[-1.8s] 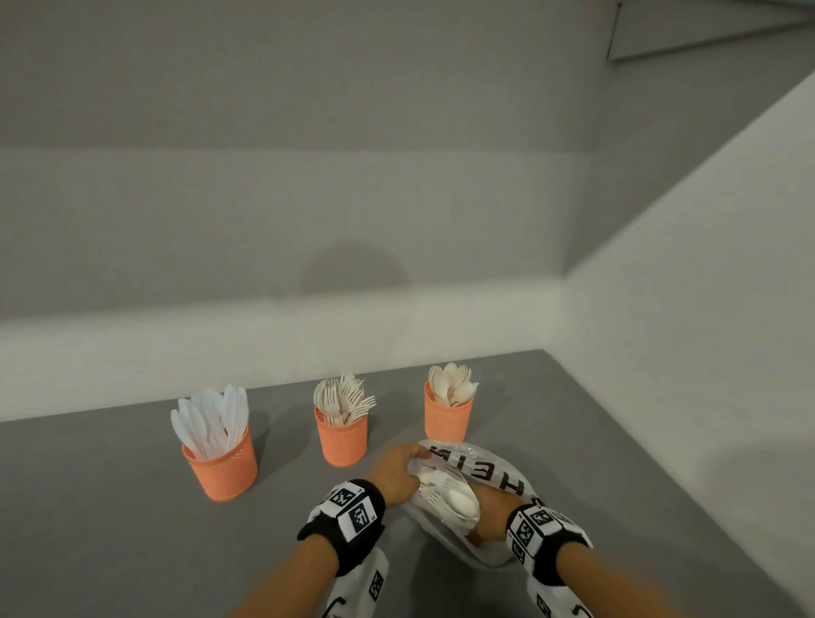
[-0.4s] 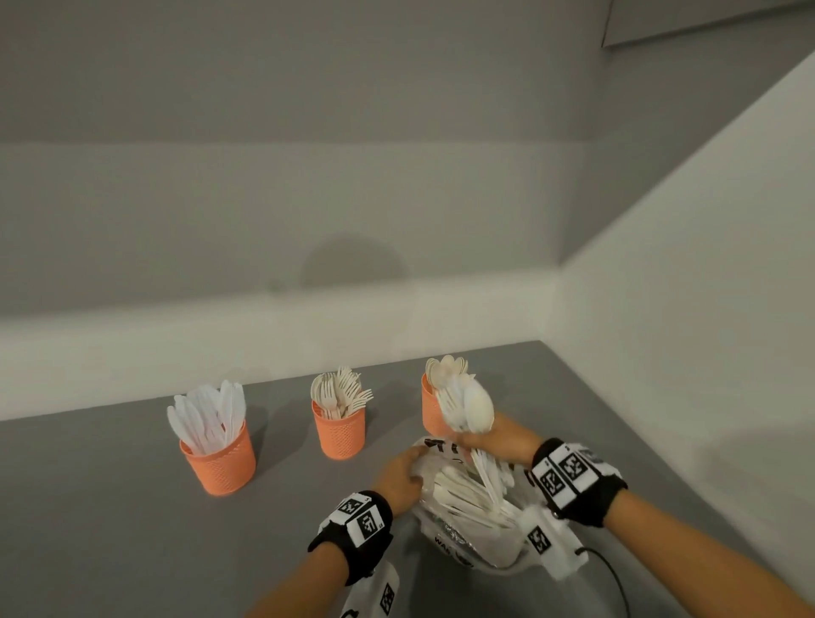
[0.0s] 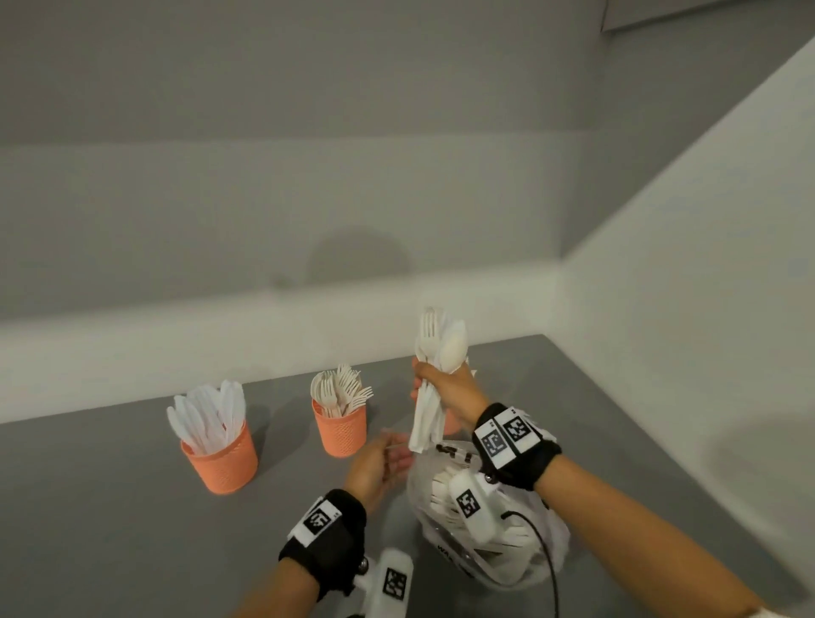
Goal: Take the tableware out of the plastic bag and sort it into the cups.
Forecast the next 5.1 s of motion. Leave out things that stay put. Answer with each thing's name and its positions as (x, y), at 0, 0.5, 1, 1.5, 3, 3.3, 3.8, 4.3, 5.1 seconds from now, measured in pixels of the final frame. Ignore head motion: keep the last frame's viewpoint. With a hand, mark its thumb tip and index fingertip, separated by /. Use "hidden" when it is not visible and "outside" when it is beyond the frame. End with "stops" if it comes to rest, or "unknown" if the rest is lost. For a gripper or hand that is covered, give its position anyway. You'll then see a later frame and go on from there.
bunch of mixed white plastic cutlery: (434, 377) (359, 410) (331, 438) (361, 436) (356, 452) (360, 449) (361, 453) (338, 464) (351, 443)
few white plastic knives: hidden hidden hidden hidden (268, 381) (266, 405) (298, 401) (262, 404) (212, 409)
left hand: (389, 431)/(411, 443) (342, 442)/(373, 446) (355, 464)/(345, 482) (310, 437)/(316, 440) (235, 358)/(256, 356) (291, 366)/(292, 376) (326, 384)/(321, 407) (258, 364)/(276, 385) (215, 384)/(218, 383)
right hand: (412, 367)/(415, 369) (335, 409)/(338, 399) (305, 440)/(300, 441) (341, 449)/(335, 442) (328, 465)/(333, 463) (330, 457)/(334, 457) (334, 460)/(327, 459) (307, 476)/(310, 478) (325, 443)/(332, 451)

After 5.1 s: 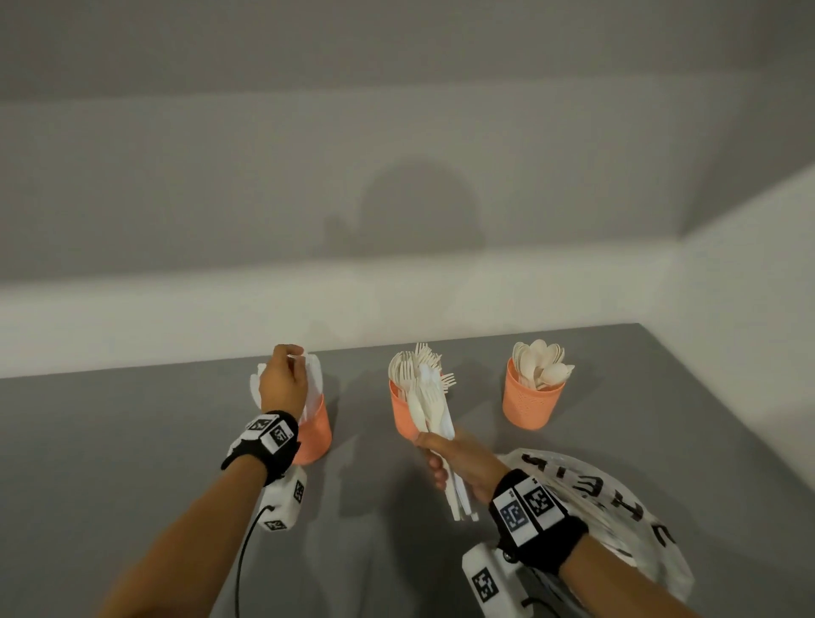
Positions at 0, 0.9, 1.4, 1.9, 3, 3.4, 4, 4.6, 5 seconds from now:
bunch of mixed white plastic cutlery: (441, 440) (416, 449) (436, 452) (441, 440) (449, 437) (452, 425) (444, 427) (452, 426) (436, 416)
white plastic knife: hidden hidden hidden (409, 405) (245, 349) (272, 355) (294, 391) hidden hidden
left hand: (296, 357)/(298, 356) (432, 406)/(440, 408) (413, 379)/(413, 391) (392, 373)/(397, 380) (253, 312)/(263, 346) (278, 322)/(297, 361) (314, 367)/(307, 366) (334, 324)/(311, 308) (432, 394)/(429, 421)
right hand: (412, 436)/(420, 445) (392, 457)/(383, 451) (406, 433)/(403, 448) (415, 422)/(410, 430) (423, 421)/(426, 440) (428, 413)/(426, 431) (420, 417)/(424, 433) (429, 412)/(427, 425) (417, 418)/(414, 417)

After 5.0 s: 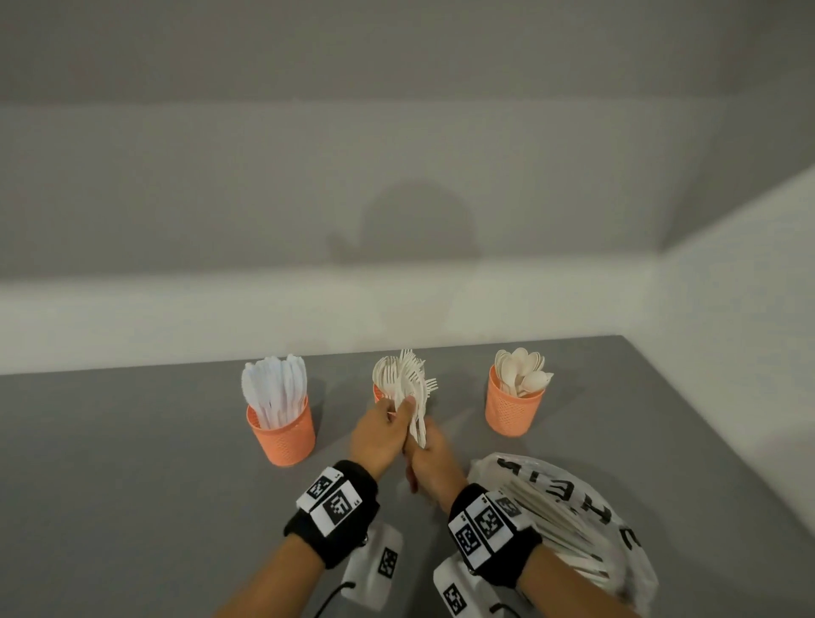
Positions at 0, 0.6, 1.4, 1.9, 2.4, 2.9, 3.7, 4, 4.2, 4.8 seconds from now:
bunch of mixed white plastic cutlery: (415, 418) (436, 436) (439, 438) (446, 442) (439, 447) (448, 470) (447, 445) (463, 427) (515, 393) (549, 342)
bunch of white plastic forks: hidden (360, 414) (390, 434) (398, 436) (388, 441) (398, 443) (403, 436) (404, 421) (375, 420) (367, 339)
left hand: (412, 396)/(409, 423) (356, 388)/(372, 386) (409, 394)/(424, 417) (431, 413)/(432, 425) (412, 421)/(421, 430) (429, 406)/(426, 426) (433, 400)/(428, 429) (415, 398)/(428, 409) (390, 398)/(393, 405) (367, 311)/(391, 333)
right hand: (396, 419)/(394, 419) (427, 415)/(412, 428) (426, 411)/(410, 421) (427, 420)/(413, 427) (421, 433)/(408, 442) (426, 421)/(445, 479) (435, 405)/(425, 434) (455, 405)/(444, 417) (507, 372)/(504, 378) (543, 346)/(542, 345)

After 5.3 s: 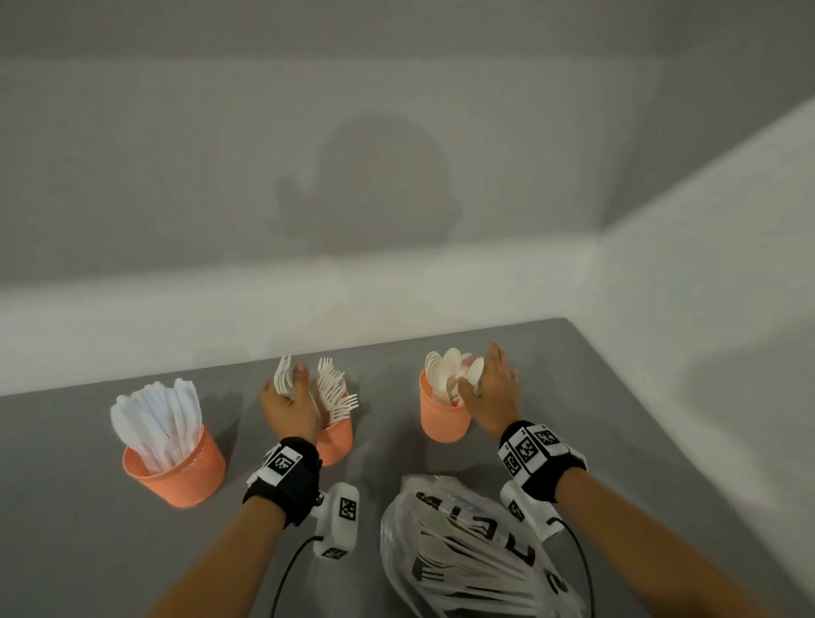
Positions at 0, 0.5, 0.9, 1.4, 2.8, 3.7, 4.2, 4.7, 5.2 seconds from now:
clear plastic bag with black lettering: (479, 553) (479, 553) (479, 553) (479, 553) (461, 588) (468, 570) (474, 571) outside outside
bunch of white plastic cutlery, mostly spoons: hidden hidden hidden hidden (436, 511) (471, 511) (479, 508) (483, 499) (394, 415)
left hand: (300, 363)/(306, 377) (313, 371)/(291, 329) (332, 382)/(327, 379) (372, 387)/(331, 345) (398, 516)/(419, 463) (409, 498)/(422, 458) (404, 501)/(416, 459) (423, 494)/(430, 464) (328, 456)/(371, 478)
right hand: (459, 378)/(477, 352) (437, 361)/(441, 328) (419, 360)/(427, 335) (419, 365)/(423, 346) (427, 545)/(444, 469) (459, 541)/(454, 487) (470, 546)/(462, 481) (456, 498)/(455, 499) (368, 388)/(375, 393)

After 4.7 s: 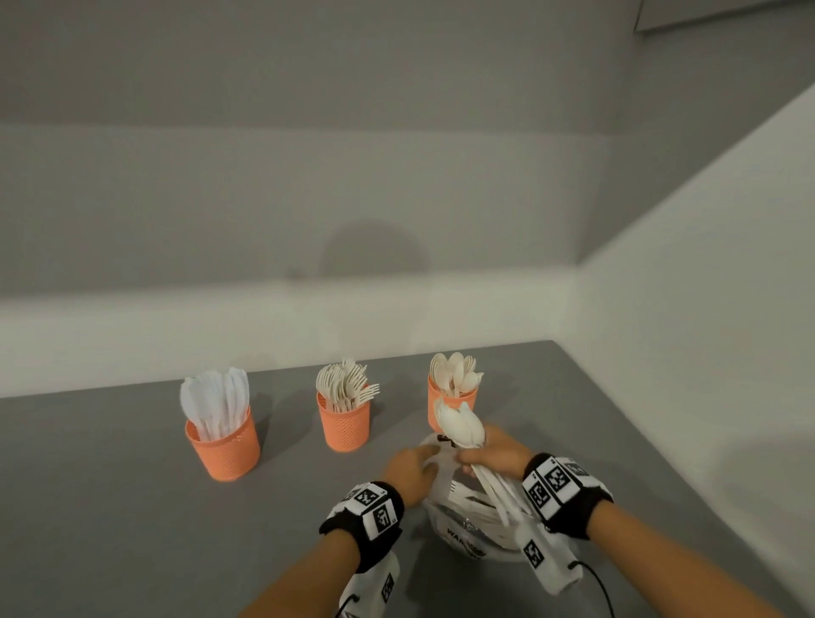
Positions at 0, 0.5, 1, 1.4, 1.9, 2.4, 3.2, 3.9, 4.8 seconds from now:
clear plastic bag with black lettering: (478, 507) (493, 495) stops
bunch of white plastic cutlery, mostly spoons: (481, 459) (413, 381) (373, 397) (375, 405) (382, 407) (386, 420) (380, 420) (377, 425) (374, 414)
few white plastic knives: hidden hidden hidden hidden hidden (304, 379) (322, 358) (298, 334) (189, 369)
left hand: (432, 461)/(437, 441) (357, 423)/(391, 442) (365, 415)/(394, 426) (389, 429)/(391, 443) (364, 389)/(355, 398) (313, 359)/(318, 361) (348, 341)/(341, 360) (287, 314)/(299, 319) (208, 341)/(214, 371)
right hand: (459, 461)/(459, 458) (393, 362)/(399, 363) (349, 397)/(348, 393) (343, 407)/(338, 418) (352, 408)/(353, 412) (357, 416)/(359, 427) (360, 437)/(357, 432) (361, 439)/(355, 436) (355, 402)/(353, 420)

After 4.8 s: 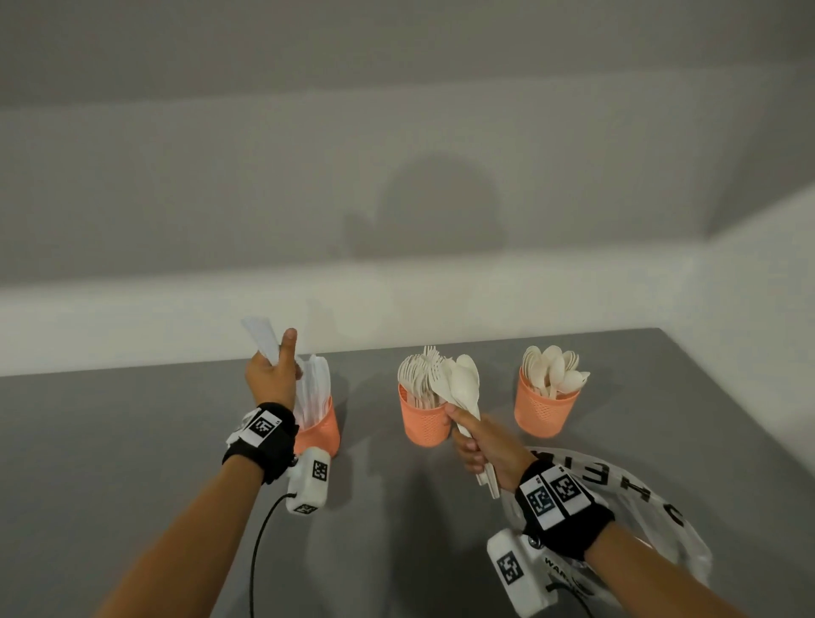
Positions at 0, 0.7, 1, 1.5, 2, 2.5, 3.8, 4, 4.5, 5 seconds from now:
bunch of white plastic cutlery, mostly spoons: (470, 420) (467, 424) (466, 427) (492, 436) (502, 442) (503, 438) (590, 347) (595, 345) (575, 358) (558, 368)
few white plastic knives: (275, 359) (303, 390) hidden hidden hidden hidden hidden hidden hidden hidden
few white plastic forks: hidden hidden hidden (418, 423) (454, 448) (456, 435) (390, 339) (382, 344) (383, 360) (399, 378)
left hand: (292, 331)/(298, 362) (334, 357)/(295, 343) (390, 364)/(394, 374) (412, 382)/(427, 391) (481, 410)/(481, 429) (468, 401)/(483, 415) (397, 300)/(411, 338) (370, 309)/(399, 334) (375, 332)/(396, 346) (398, 353)/(399, 354)
right hand: (447, 404)/(446, 425) (447, 402)/(429, 415) (445, 406)/(430, 418) (467, 417)/(447, 420) (485, 423)/(469, 436) (484, 416)/(470, 431) (588, 346)/(585, 330) (594, 343)/(595, 328) (565, 359)/(557, 348) (553, 367)/(554, 344)

